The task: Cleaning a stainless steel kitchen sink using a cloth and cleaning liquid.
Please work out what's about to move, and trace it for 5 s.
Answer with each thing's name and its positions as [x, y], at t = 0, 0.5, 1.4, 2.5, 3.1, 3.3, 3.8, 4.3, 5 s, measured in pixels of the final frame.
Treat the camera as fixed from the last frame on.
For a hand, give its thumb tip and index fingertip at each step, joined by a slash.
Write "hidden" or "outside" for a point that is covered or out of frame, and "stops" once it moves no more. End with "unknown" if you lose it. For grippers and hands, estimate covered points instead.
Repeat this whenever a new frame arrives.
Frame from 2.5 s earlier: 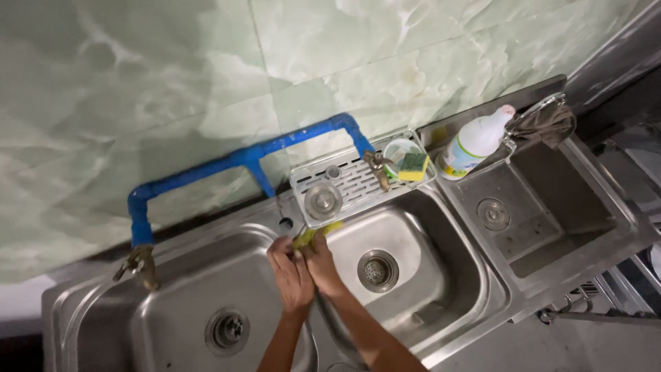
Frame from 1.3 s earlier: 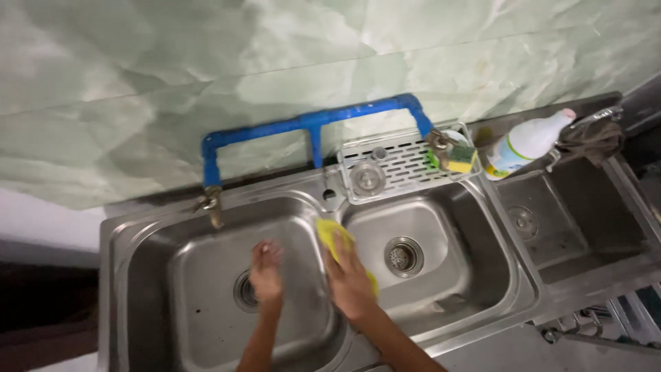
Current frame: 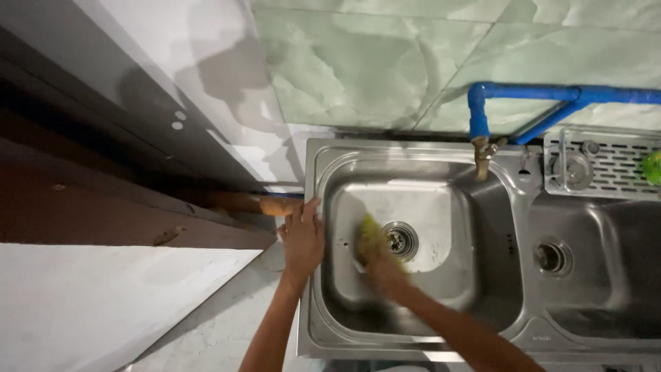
yellow cloth: [372, 240] [378, 209] [340, 200] [474, 304] [398, 304] [490, 274] [448, 182] [394, 168] [436, 171]
left hand: [318, 220]/[316, 198] [317, 216]/[313, 197] [316, 209]/[311, 192] [327, 213]/[308, 193] [322, 213]/[305, 192] [324, 209]/[306, 192] [319, 209]/[302, 191] stops
right hand: [366, 271]/[362, 242] [371, 212]/[378, 188] [329, 215]/[330, 213] [401, 326]/[405, 323] [396, 312]/[394, 301] [474, 298]/[475, 284] [459, 188]/[437, 174] [414, 179]/[387, 179] [446, 187]/[434, 184]

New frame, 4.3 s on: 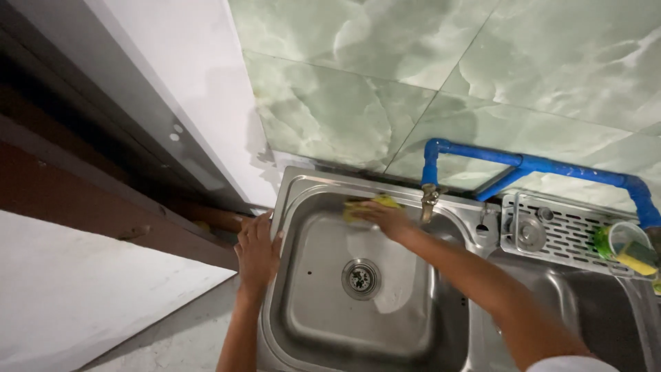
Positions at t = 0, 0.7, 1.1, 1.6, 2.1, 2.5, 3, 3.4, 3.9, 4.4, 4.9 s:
yellow cloth: [370, 208] [410, 218] [315, 205] [421, 226] [362, 232] [358, 227] [417, 295] [410, 272] [354, 318] [305, 337] [403, 252]
left hand: [281, 235]/[268, 213] [280, 234]/[268, 214] [278, 232]/[266, 213] [280, 228]/[270, 215] [277, 232]/[266, 219] [276, 231]/[265, 225] [283, 235]/[270, 222] [294, 249]/[281, 222] stops
right hand: [387, 222]/[361, 217] [418, 235]/[407, 230] [326, 212]/[303, 212] [429, 251]/[414, 225] [336, 253]/[335, 231] [353, 247]/[340, 225] [402, 306]/[413, 288] [399, 312]/[400, 280] [371, 301]/[377, 281] [323, 336]/[316, 321] [393, 286]/[398, 263]

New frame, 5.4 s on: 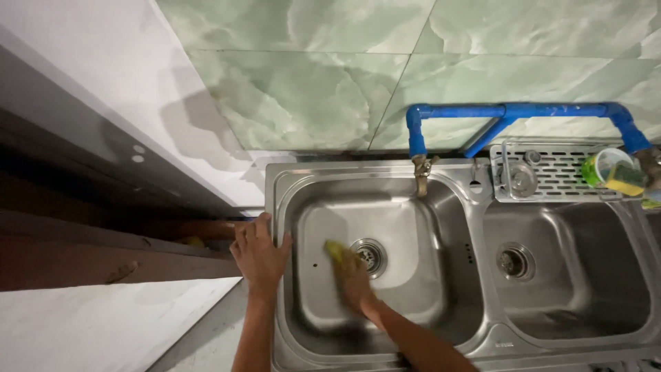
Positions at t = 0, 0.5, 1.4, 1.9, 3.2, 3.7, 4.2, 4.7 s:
yellow cloth: [339, 255] [417, 230] [308, 284] [300, 273] [370, 220] [411, 217] [349, 233] [429, 287]
left hand: [287, 237]/[266, 215] [284, 232]/[263, 212] [280, 230]/[259, 212] [268, 222]/[261, 211] [275, 219]/[261, 216] stops
right hand: [343, 272]/[340, 255] [414, 256]/[410, 231] [321, 231]/[322, 208] [302, 273]/[291, 251] [339, 237]/[327, 213] [396, 234]/[392, 209] [365, 248]/[356, 235] [396, 281]/[396, 270]

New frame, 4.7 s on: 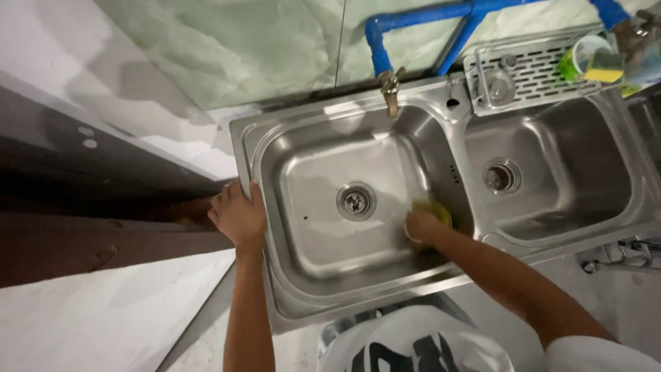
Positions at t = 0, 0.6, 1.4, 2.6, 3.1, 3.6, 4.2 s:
yellow cloth: [434, 218] [307, 274] [319, 296] [462, 232] [467, 203] [460, 245] [498, 239]
left hand: [255, 184]/[239, 185] [253, 187]/[241, 190] [255, 188]/[247, 192] [252, 184]/[248, 197] [253, 187]/[247, 196] [248, 185]/[244, 197] [245, 187]/[239, 204]
right hand: [401, 220]/[398, 209] [310, 273]/[301, 269] [329, 310]/[311, 298] [470, 258]/[456, 251] [470, 213]/[469, 213] [457, 267]/[448, 260] [491, 253]/[485, 251]

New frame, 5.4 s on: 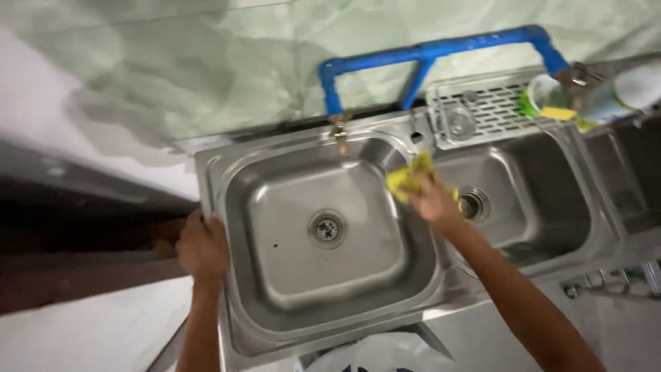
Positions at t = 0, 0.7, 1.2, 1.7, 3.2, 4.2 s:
yellow cloth: [411, 179] [230, 162] [300, 141] [216, 163] [304, 203] [318, 183]
left hand: [213, 217]/[202, 212] [211, 211]/[201, 205] [205, 210]/[196, 207] [198, 212]/[192, 204] [255, 160]/[248, 145] [324, 101]/[324, 101]
right hand: [416, 202]/[399, 194] [236, 173]/[223, 161] [298, 163]/[284, 146] [219, 181]/[203, 169] [323, 186]/[308, 178] [340, 153]/[322, 150]

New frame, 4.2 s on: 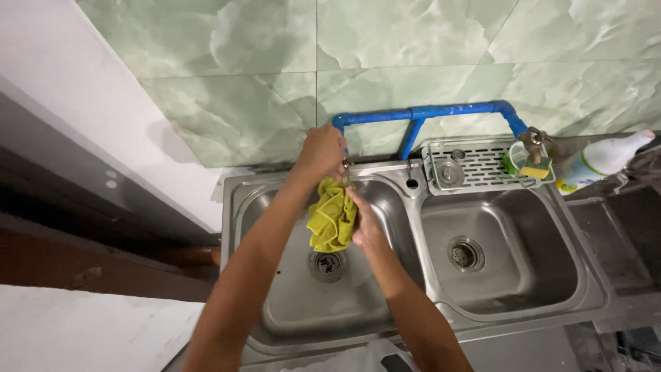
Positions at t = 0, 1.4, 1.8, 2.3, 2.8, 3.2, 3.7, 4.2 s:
yellow cloth: [330, 217] [318, 225] [317, 234] [322, 212] [336, 223] [342, 213] [322, 245] [324, 228]
brass tap handle: [342, 162] [326, 162] [334, 169] [330, 179] stops
left hand: [337, 148]/[337, 149] [337, 173]/[340, 161] [344, 179]/[337, 156] [309, 179]/[306, 184] [328, 212]/[320, 204] [348, 210]/[334, 212] [328, 203]/[328, 199] [324, 220]/[323, 224]
right hand: [350, 190]/[334, 190] [322, 184]/[309, 195] [312, 194]/[306, 198] [328, 206]/[332, 218] [340, 216]/[341, 201] [345, 218]/[346, 209] [318, 228]/[316, 198] [303, 207]/[314, 220]

